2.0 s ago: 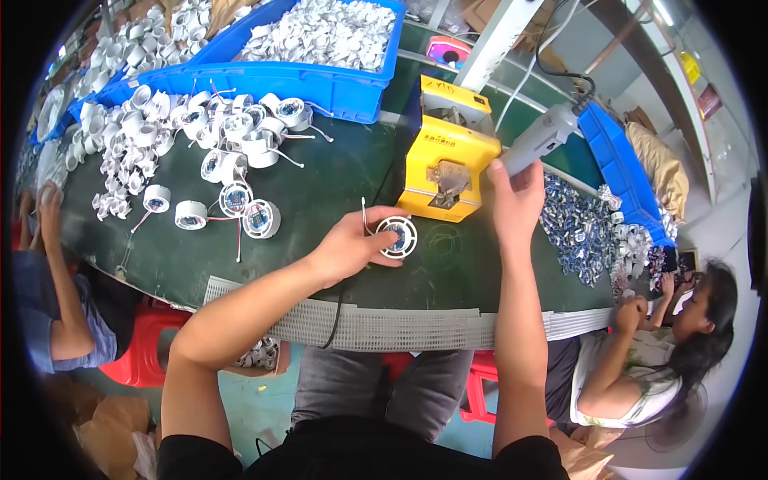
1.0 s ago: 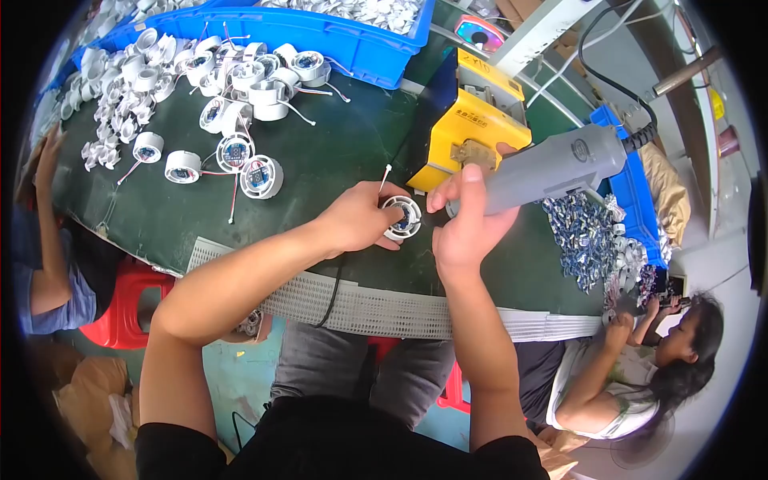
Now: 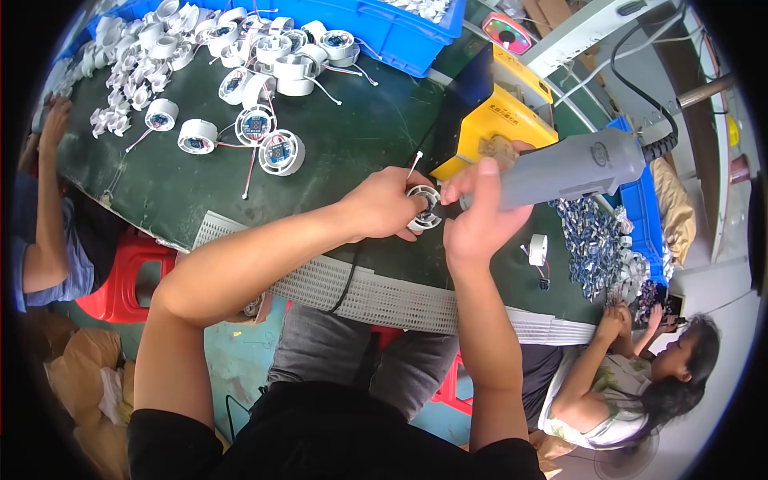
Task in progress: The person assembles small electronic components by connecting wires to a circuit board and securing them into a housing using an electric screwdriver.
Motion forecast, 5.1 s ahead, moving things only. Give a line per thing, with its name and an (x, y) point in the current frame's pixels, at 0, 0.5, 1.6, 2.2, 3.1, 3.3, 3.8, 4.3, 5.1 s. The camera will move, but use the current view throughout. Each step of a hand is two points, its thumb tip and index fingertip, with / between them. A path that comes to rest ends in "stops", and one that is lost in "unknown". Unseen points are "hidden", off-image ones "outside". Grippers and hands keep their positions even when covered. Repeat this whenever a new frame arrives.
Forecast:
gray electric screwdriver: (559, 170) (560, 171) (557, 167) (546, 166) (607, 137) stops
white round housing with wired circuit board: (538, 250) (538, 250) (538, 250) (538, 250) (496, 251) (456, 228) (433, 226) (434, 188) (445, 167)
right hand: (486, 162)/(512, 139) (490, 160)/(514, 141) (484, 160)/(511, 137) (461, 167)/(490, 137) (494, 271)/(521, 232) (447, 256)/(476, 189) (452, 205)/(439, 203) (443, 202)/(450, 202) (466, 192)/(476, 181)

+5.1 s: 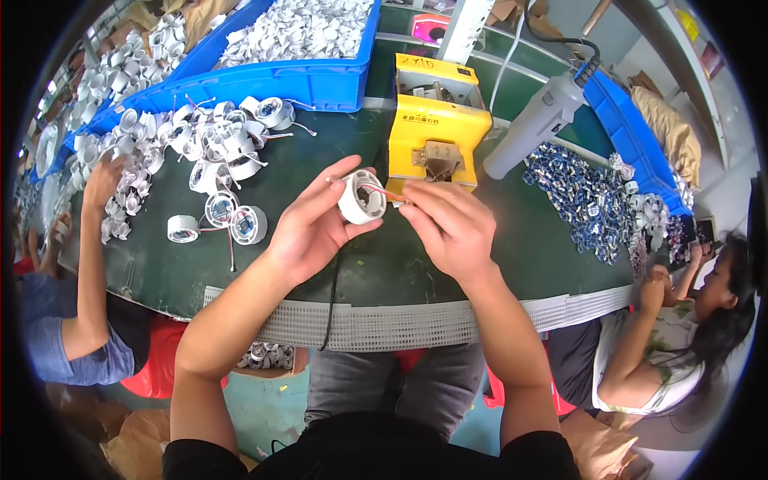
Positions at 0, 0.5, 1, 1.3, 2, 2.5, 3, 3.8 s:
gray electric screwdriver: (534, 125) (534, 125) (534, 125) (534, 107) (531, 129) (489, 154) (463, 153) (527, 113)
white round housing with wired circuit board: (362, 197) (380, 216) (382, 227) (385, 237) (384, 236) (387, 236) (387, 235) hidden
white round housing with wired circuit board: hidden (558, 276) (558, 276) (558, 276) (558, 276) (558, 276) (558, 276) (529, 274)
left hand: (338, 181)/(361, 161) (361, 210)/(388, 173) (386, 225)/(394, 193) (388, 231)/(399, 216) (385, 228)/(396, 218) (386, 227)/(398, 220) (385, 226)/(396, 218) (367, 242)/(376, 213)
right hand: (406, 209)/(410, 196) (388, 216)/(397, 203) (404, 202)/(412, 189) (487, 127)/(520, 112) (455, 138)/(472, 125) (402, 176)/(427, 142) (378, 188)/(402, 153) (519, 274)/(532, 249)

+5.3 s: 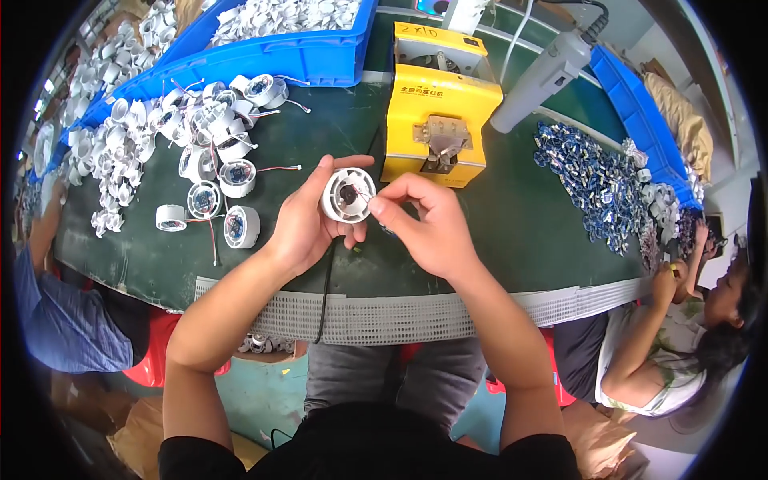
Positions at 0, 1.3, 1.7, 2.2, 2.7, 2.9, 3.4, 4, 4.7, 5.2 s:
gray electric screwdriver: (540, 82) (540, 82) (540, 82) (580, 74) (533, 75) (530, 118) (468, 124) (462, 126) (533, 81) (533, 81)
white round housing with wired circuit board: (349, 196) (358, 199) (370, 202) (377, 226) (374, 227) (375, 224) (372, 226) (371, 226) (240, 164) (217, 205)
white round housing with wired circuit board: hidden (551, 223) (551, 223) (551, 223) (551, 223) (551, 223) (551, 223) (551, 223) (551, 223) (462, 241)
left hand: (326, 159)/(371, 168) (341, 171)/(372, 149) (373, 193)/(383, 158) (387, 219)/(397, 204) (383, 220)/(394, 207) (385, 214)/(395, 205) (384, 211)/(396, 205) (385, 211)/(396, 206) (266, 163)/(267, 151) (394, 234)/(405, 210)
right hand: (374, 206)/(377, 203) (373, 203)/(374, 184) (381, 196)/(389, 168) (522, 82)/(546, 71) (455, 93)/(485, 72) (433, 135)/(473, 93) (386, 161)/(421, 109) (380, 166)/(408, 118) (487, 210)/(508, 174) (458, 251)/(493, 208)

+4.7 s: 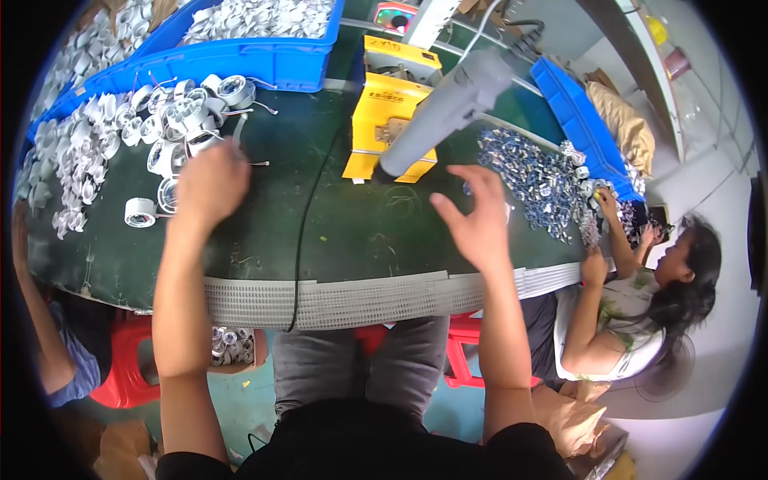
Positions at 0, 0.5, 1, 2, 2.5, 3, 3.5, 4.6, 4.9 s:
gray electric screwdriver: (444, 113) (444, 113) (444, 113) (444, 113) (444, 113) (444, 113) (444, 113) (496, 85) (495, 80)
white round housing with wired circuit board: (228, 154) (220, 192) stops
white round housing with wired circuit board: (505, 214) (424, 226) (353, 200) (358, 214) (347, 192) (349, 206) (367, 210) (358, 214) (356, 215)
left hand: (244, 158)/(243, 148) (368, 219)/(374, 201) (364, 212)/(359, 180) (349, 190)/(369, 186) (331, 176)/(350, 168) (340, 199)/(369, 173) (371, 219)/(379, 171) unknown
right hand: (443, 202)/(461, 171) (420, 236)/(449, 199) (393, 194)/(391, 175) (373, 207)/(380, 192) (386, 206)/(390, 188) (367, 210)/(366, 194) (368, 210)/(377, 190) (433, 93)/(457, 79) (430, 87)/(454, 74)

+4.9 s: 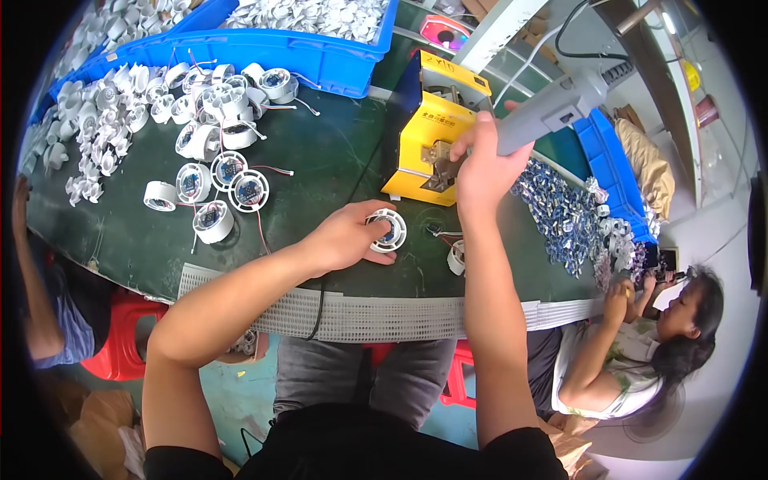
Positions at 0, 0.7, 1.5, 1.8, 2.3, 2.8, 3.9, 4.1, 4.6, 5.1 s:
gray electric screwdriver: (542, 115) (547, 160) (488, 156) (490, 164) (539, 133) stops
white round housing with wired circuit board: (385, 230) (386, 228) (384, 227) (381, 223) (300, 117) stops
white round housing with wired circuit board: (457, 258) (457, 258) (457, 258) (457, 258) (456, 257) (408, 242) (368, 202) (360, 200) (375, 204) (372, 189)
left hand: (389, 223)/(397, 213) (389, 221)/(396, 212) (388, 217)/(394, 214) (386, 217)/(393, 211) (385, 239)/(388, 212) (402, 242)/(427, 209) (359, 165)/(386, 193) (350, 164)/(378, 190) (365, 174)/(385, 176) (356, 165)/(374, 161)
right hand: (479, 113)/(503, 103) (476, 153)/(502, 131) (414, 173)/(437, 142) (410, 195)/(443, 156) (440, 271)/(461, 250) (454, 217)/(469, 181) (418, 202)/(398, 210) (397, 218)/(391, 226) (387, 214)/(392, 201) (404, 215)/(413, 189)

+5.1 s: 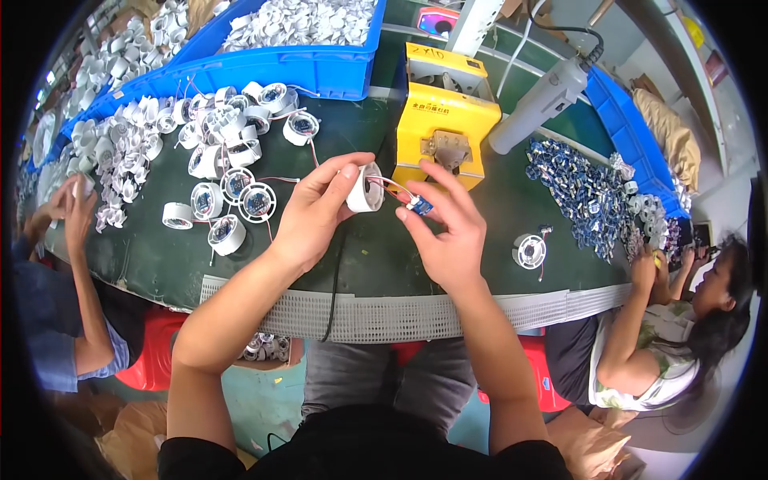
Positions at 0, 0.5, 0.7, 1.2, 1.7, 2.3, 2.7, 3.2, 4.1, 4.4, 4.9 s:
gray electric screwdriver: (538, 106) (538, 106) (538, 106) (538, 106) (560, 91) (523, 143) (501, 145) (472, 149) (552, 131) stops
white round housing with wired circuit board: (365, 187) (387, 213) (382, 214) (387, 222) (388, 228) (390, 223) (388, 223) (389, 223) (274, 137) stops
white round housing with wired circuit board: (528, 251) (528, 251) (528, 251) (528, 251) (528, 251) (528, 251) (528, 251) (528, 251) (422, 248) (398, 229) (388, 223)
left hand: (351, 166)/(372, 159) (372, 192)/(397, 174) (370, 196)/(394, 170) (393, 227)/(402, 196) (392, 226)/(401, 210) (390, 219)/(403, 208) (390, 218)/(403, 208) (391, 217)/(403, 206) (418, 258)/(435, 228) (396, 252)/(415, 210) (395, 243)/(396, 195)
right hand: (408, 210)/(414, 183) (401, 214)/(405, 198) (387, 222)/(396, 205) (466, 165)/(503, 153) (496, 86)/(524, 77) (446, 148)/(477, 122) unknown

